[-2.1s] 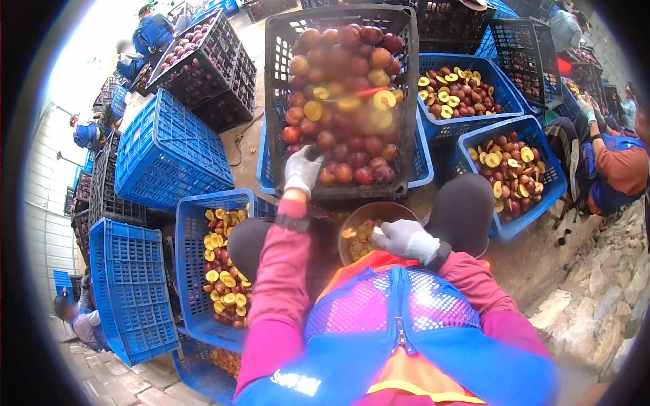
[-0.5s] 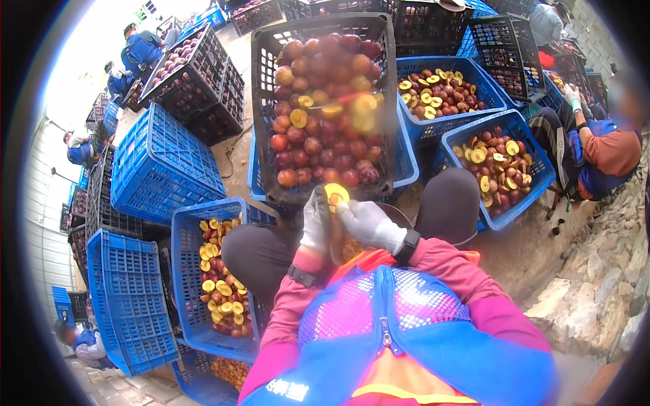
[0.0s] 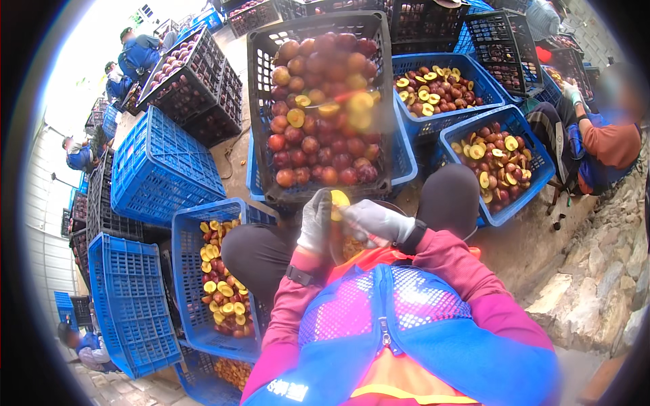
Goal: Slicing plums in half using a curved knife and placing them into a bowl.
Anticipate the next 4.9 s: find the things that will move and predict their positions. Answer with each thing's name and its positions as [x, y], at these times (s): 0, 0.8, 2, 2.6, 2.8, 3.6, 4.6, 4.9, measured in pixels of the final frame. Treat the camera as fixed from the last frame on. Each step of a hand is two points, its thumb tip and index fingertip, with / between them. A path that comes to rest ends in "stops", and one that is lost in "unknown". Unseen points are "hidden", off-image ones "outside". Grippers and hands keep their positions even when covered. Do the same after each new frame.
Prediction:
small metal pitting spoon: [342, 212] [357, 230] [346, 190] [347, 207] [348, 216] [346, 179] [348, 211] [344, 214]
plum half: hidden hidden [336, 180] [341, 195] [316, 159] [321, 182] [301, 209] [296, 216]
plum half: [296, 118] [296, 118] [296, 118] [296, 118] [296, 118] [323, 158] [350, 201] [292, 193]
left hand: [324, 193]/[338, 193] [191, 241]/[170, 237] [341, 178]/[344, 169] [341, 183]/[349, 185] [322, 148]/[320, 142] [323, 167]/[323, 150] [344, 199]/[353, 193] [275, 188]/[288, 182]
right hand: [343, 207]/[347, 231] [358, 234]/[361, 231] [345, 191]/[357, 194] [342, 210]/[350, 228] [353, 216]/[358, 237] [349, 187]/[351, 188] [353, 211]/[358, 230] [355, 215]/[356, 240]

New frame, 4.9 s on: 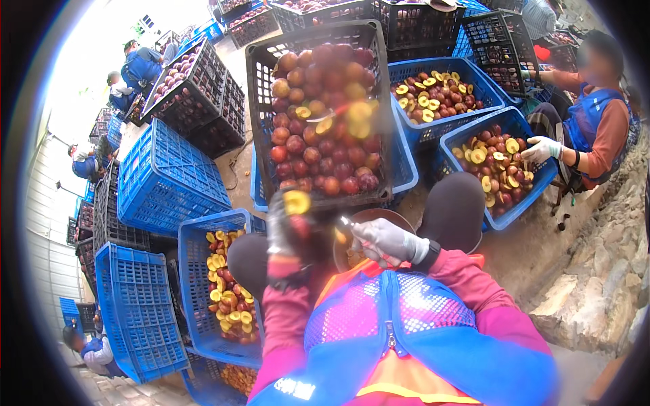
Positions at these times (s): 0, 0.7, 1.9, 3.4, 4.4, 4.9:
small metal pitting spoon: [346, 222] [366, 236] [355, 201] [369, 233] [359, 197] [360, 216]
plum half: [324, 126] [326, 124] [349, 189] hidden [346, 207] [315, 223]
plum half: hidden hidden hidden hidden [351, 187] [360, 208]
left hand: [279, 197]/[291, 191] [328, 125]/[319, 133] [340, 176]/[353, 180] [346, 140]/[339, 124] [354, 194]/[354, 175] [357, 194]/[361, 196]
right hand: [357, 224]/[359, 248] [365, 241]/[372, 240] [353, 205]/[365, 207] [368, 237]/[373, 235] [357, 200]/[369, 202] [357, 221]/[362, 242]

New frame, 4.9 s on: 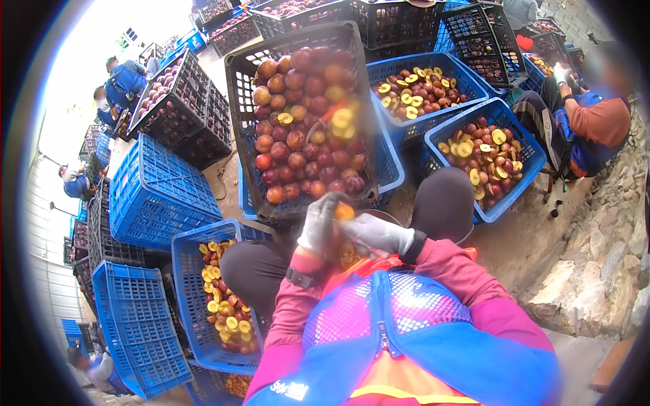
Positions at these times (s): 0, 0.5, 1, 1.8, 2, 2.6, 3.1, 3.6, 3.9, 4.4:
small metal pitting spoon: [345, 219] [347, 239] [357, 238] [341, 192] [334, 195] [340, 210] [360, 235] [364, 181] [347, 199] [346, 212]
plum half: [299, 231] [275, 245] hidden hidden hidden hidden hidden hidden hidden hidden
plum half: [344, 212] [270, 222] hidden hidden hidden hidden hidden hidden hidden hidden
plum half: [342, 117] [342, 117] [342, 117] [315, 170] [318, 189] [331, 200] [336, 195] [342, 190] [331, 215] hidden
plum half: hidden hidden hidden [343, 130] [343, 130] [343, 130] [341, 131] [339, 163] [336, 191] [341, 203]
left hand: [340, 199]/[344, 199] [261, 222]/[262, 214] [307, 133]/[288, 121] [309, 176]/[313, 160] [328, 190]/[320, 172] [314, 183]/[332, 180] [342, 133]/[326, 134] [342, 170]/[346, 160] [322, 185]/[342, 182] [334, 198]/[340, 191]
right hand: [342, 225]/[349, 245] [348, 242]/[356, 251] [360, 244]/[364, 238] [346, 202]/[348, 201] [334, 201]/[346, 199] [337, 215]/[347, 215] [357, 239]/[370, 238] [364, 186]/[368, 187] [348, 205]/[360, 204] [344, 215]/[351, 220]

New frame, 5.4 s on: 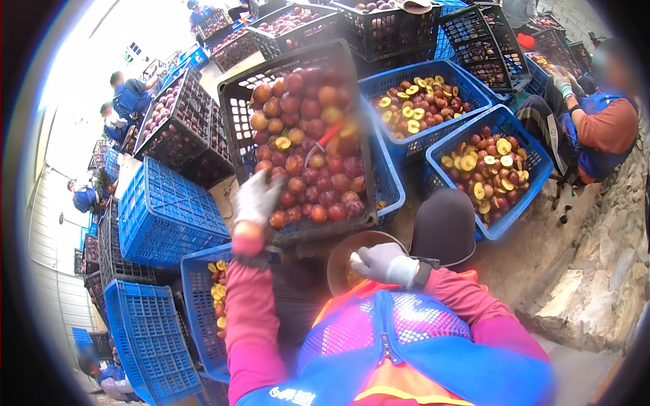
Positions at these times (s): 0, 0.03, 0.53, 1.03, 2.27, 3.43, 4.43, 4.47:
small metal pitting spoon: [355, 258] [357, 258] [367, 227] [342, 217] [353, 244] [357, 209] [342, 243] [342, 244]
plum half: hidden hidden [327, 157] [329, 210] [336, 180] [335, 220] hidden hidden
plum half: hidden hidden hidden [348, 133] [348, 133] [336, 195] [342, 233] [344, 234]
left hand: [282, 179]/[270, 170] [297, 169]/[285, 160] [328, 160]/[324, 152] [334, 208]/[339, 199] [336, 158]/[337, 158] [335, 202]/[342, 191] [329, 224]/[343, 220] [329, 223]/[345, 220]
right hand: [356, 263]/[363, 258] [358, 263]/[364, 259] [362, 231]/[368, 229] [341, 221]/[353, 221] [352, 244]/[358, 264] [360, 214]/[363, 219] [345, 244]/[350, 263] [346, 245]/[351, 266]

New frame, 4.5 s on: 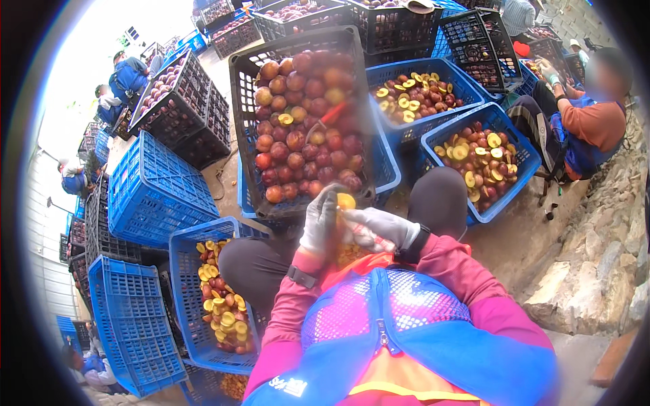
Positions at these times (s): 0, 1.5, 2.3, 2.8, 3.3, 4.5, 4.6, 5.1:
curved knife with red handle: [322, 121] [322, 121] [322, 121] [322, 121] [322, 121] [317, 97] [342, 94] [373, 155]
small metal pitting spoon: [341, 214] [352, 210] [318, 213] [325, 233] [351, 239] [323, 101] [350, 100] [376, 160]
plum half: [285, 119] [282, 130] [305, 208] [316, 225] [204, 237] hidden hidden hidden
left hand: [330, 192]/[344, 192] [283, 126]/[279, 125] [307, 203]/[307, 189] [303, 202]/[318, 210] [203, 236]/[204, 225] [265, 186]/[261, 184] [253, 191]/[249, 192] [270, 187]/[270, 195]
right hand: [346, 215]/[350, 237] [351, 213]/[354, 212] [317, 220]/[329, 217] [325, 229]/[337, 244] [347, 249]/[353, 241] [332, 107]/[334, 101] [345, 113]/[354, 101] [375, 164]/[385, 162]

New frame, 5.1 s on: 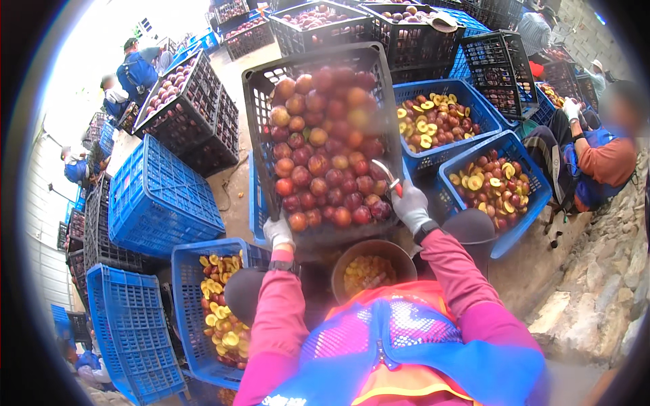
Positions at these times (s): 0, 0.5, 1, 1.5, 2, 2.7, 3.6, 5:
black crate of plums: [325, 145] [330, 142] [327, 135] [335, 142] [329, 140] [336, 159] stops
curved knife with red handle: [393, 181] [418, 161] [400, 162] [401, 188] [385, 163] [408, 188] [475, 195] [460, 198]
small metal pitting spoon: [394, 185] [397, 186] [401, 188] [405, 191] [409, 193] [417, 197] [467, 203] [453, 204]
left hand: [283, 204]/[281, 211] [281, 166]/[252, 159] [313, 61]/[300, 42] [317, 63]/[307, 58] [375, 221]/[370, 190] [373, 264]/[373, 257] [374, 278]/[372, 268] [407, 272]/[415, 270]
right hand: [393, 190]/[403, 188] [411, 164]/[415, 164] [393, 167]/[398, 166] [399, 197]/[404, 196] [388, 167]/[394, 166] [410, 199]/[413, 185] [434, 199]/[434, 188] [424, 201]/[421, 192]

